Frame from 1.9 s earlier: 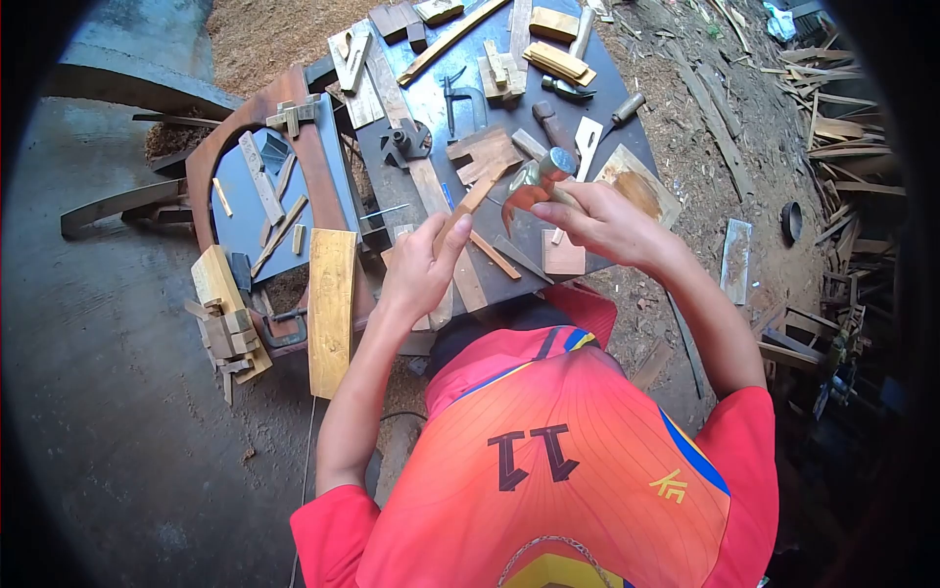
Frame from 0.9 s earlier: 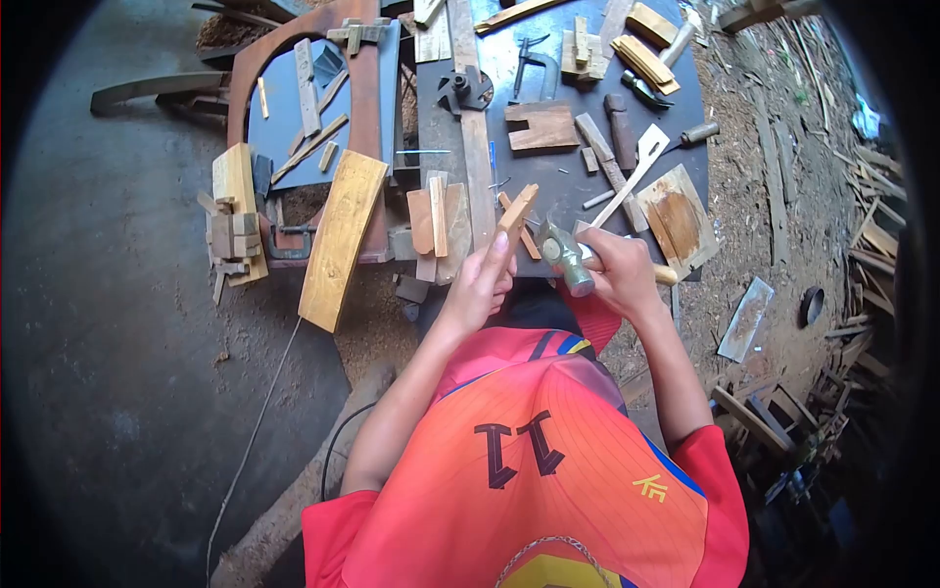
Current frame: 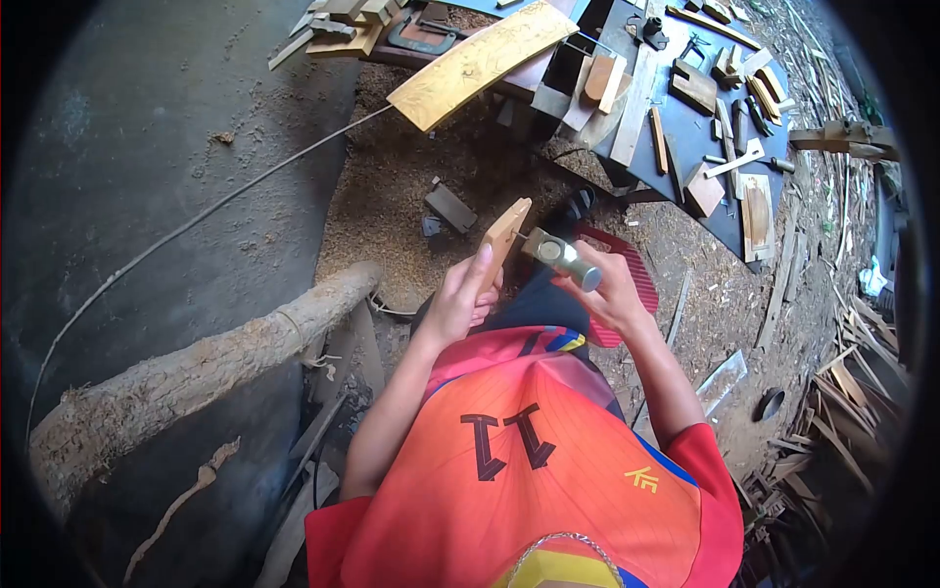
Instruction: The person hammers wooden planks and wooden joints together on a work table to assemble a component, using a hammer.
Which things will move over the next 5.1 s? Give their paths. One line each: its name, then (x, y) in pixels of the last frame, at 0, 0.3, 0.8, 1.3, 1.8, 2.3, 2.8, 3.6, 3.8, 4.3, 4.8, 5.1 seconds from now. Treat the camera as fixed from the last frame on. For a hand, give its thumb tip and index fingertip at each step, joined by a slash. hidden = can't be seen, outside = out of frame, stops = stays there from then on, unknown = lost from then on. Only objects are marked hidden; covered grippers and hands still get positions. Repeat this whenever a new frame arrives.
claw hammer with wooden handle: (573, 265) (547, 300) (547, 260) (502, 277) (474, 274) (487, 269) (493, 293) (493, 291) (493, 290) (488, 283) stops
short wooden strip: (499, 243) (468, 260) (491, 239) (466, 242) (459, 247) (469, 266) (473, 268) (486, 264) stops
metal nail: (521, 235) (479, 265) (505, 230) (478, 239) hidden hidden hidden hidden hidden hidden hidden hidden
left hand: (483, 247)/(493, 284) (442, 278)/(446, 307) (484, 240)/(467, 254) (459, 242)/(452, 265) (443, 244)/(439, 268) (466, 256)/(454, 280) (470, 258)/(463, 257) (481, 289)/(479, 289) (486, 278)/(485, 280) (471, 275)/(467, 279) (496, 290)/(496, 300) (495, 287)/(495, 293)
right hand: (554, 280)/(565, 268) (517, 310)/(522, 285) (525, 269)/(538, 266) (502, 253)/(495, 274) (478, 253)/(470, 271) (482, 275)/(491, 273) (487, 288)/(491, 285) (487, 293)/(492, 292) (487, 293)/(494, 294) (479, 284)/(487, 290) stops

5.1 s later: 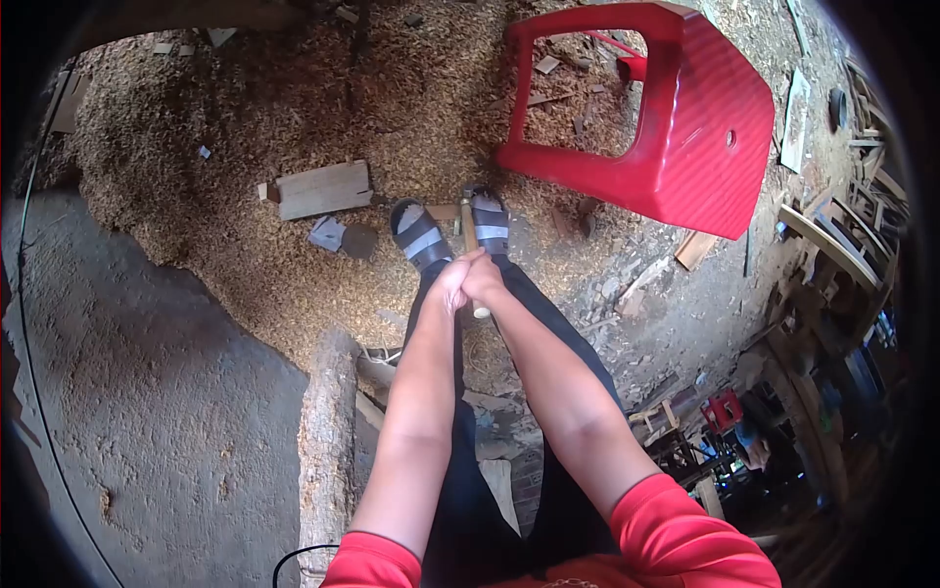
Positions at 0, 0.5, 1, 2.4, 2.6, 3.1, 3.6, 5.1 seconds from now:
claw hammer with wooden handle: (470, 238) (468, 234) (495, 303) (628, 401) (657, 426) (682, 464) (686, 489) outside
metal nail: hidden hidden hidden (528, 342) (572, 385) (578, 483) (596, 505) hidden
left hand: (483, 247)/(492, 255) (481, 248)/(491, 256) (521, 339)/(528, 342) (523, 332)/(490, 357) (560, 387)/(518, 413) (565, 478)/(508, 503) (584, 495)/(517, 538) unknown
right hand: (465, 264)/(480, 261) (472, 264)/(488, 264) (505, 354)/(522, 336) (630, 463)/(625, 453) (655, 486)/(643, 475) (685, 524)/(673, 506) (665, 552)/(659, 539) outside

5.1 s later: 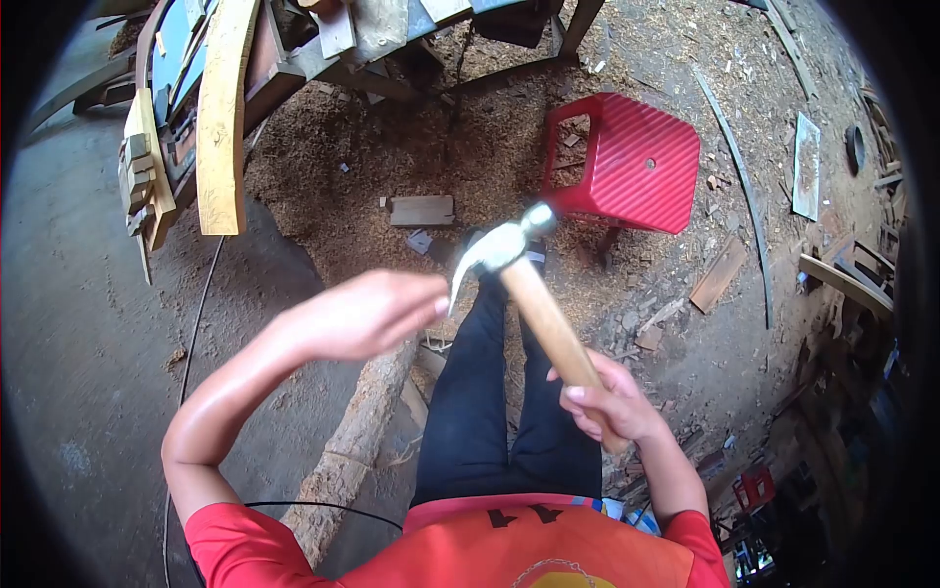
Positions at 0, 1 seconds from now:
claw hammer with wooden handle: (546, 320) (558, 255)
left hand: (448, 309)/(426, 312) (475, 185)/(478, 179)
right hand: (569, 390)/(556, 378) (552, 277)/(556, 278)

